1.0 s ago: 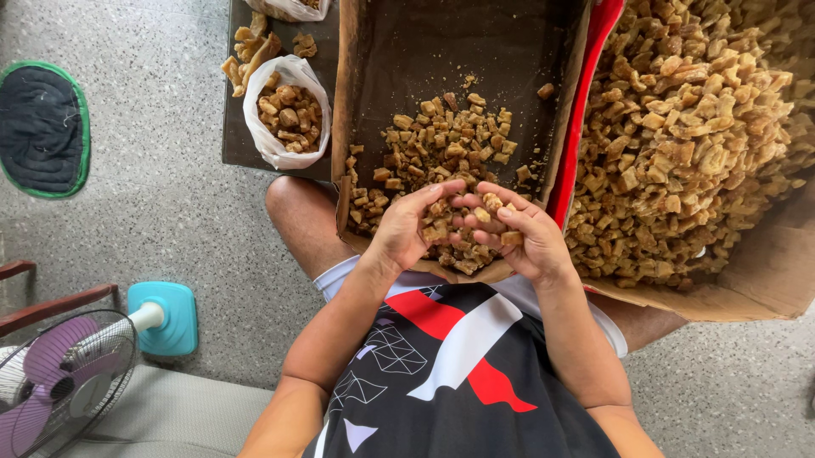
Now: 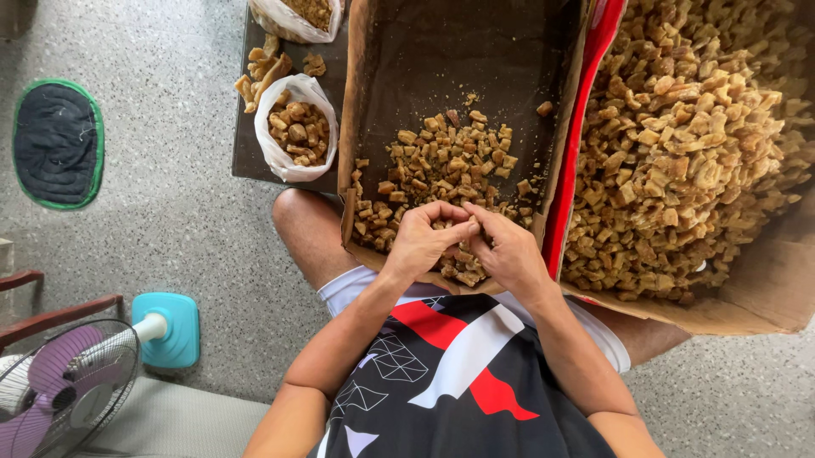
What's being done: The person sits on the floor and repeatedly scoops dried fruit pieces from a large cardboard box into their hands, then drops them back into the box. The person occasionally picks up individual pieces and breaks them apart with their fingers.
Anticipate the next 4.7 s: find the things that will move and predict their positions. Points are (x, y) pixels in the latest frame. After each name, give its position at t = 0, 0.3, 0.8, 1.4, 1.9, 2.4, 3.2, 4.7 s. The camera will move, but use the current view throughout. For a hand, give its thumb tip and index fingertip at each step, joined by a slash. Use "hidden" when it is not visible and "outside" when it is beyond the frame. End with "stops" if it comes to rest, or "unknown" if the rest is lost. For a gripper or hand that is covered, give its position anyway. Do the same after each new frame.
handful of dried fruit pieces: (458, 232) (458, 232) (465, 233) (461, 223) (459, 222) (460, 222) (466, 231) (476, 242)
left hand: (470, 224)/(469, 219) (467, 220)/(465, 220) (464, 212)/(464, 214) (425, 201)/(456, 183) (435, 199)/(460, 179) (445, 195)/(454, 191) (453, 205)/(469, 204) (474, 243)/(489, 232)
right hand: (469, 233)/(470, 202) (465, 235)/(464, 208) (479, 228)/(476, 210) (523, 207)/(503, 200) (507, 212)/(487, 206) (483, 222)/(483, 210) (485, 226)/(483, 217) (496, 215)/(476, 216)

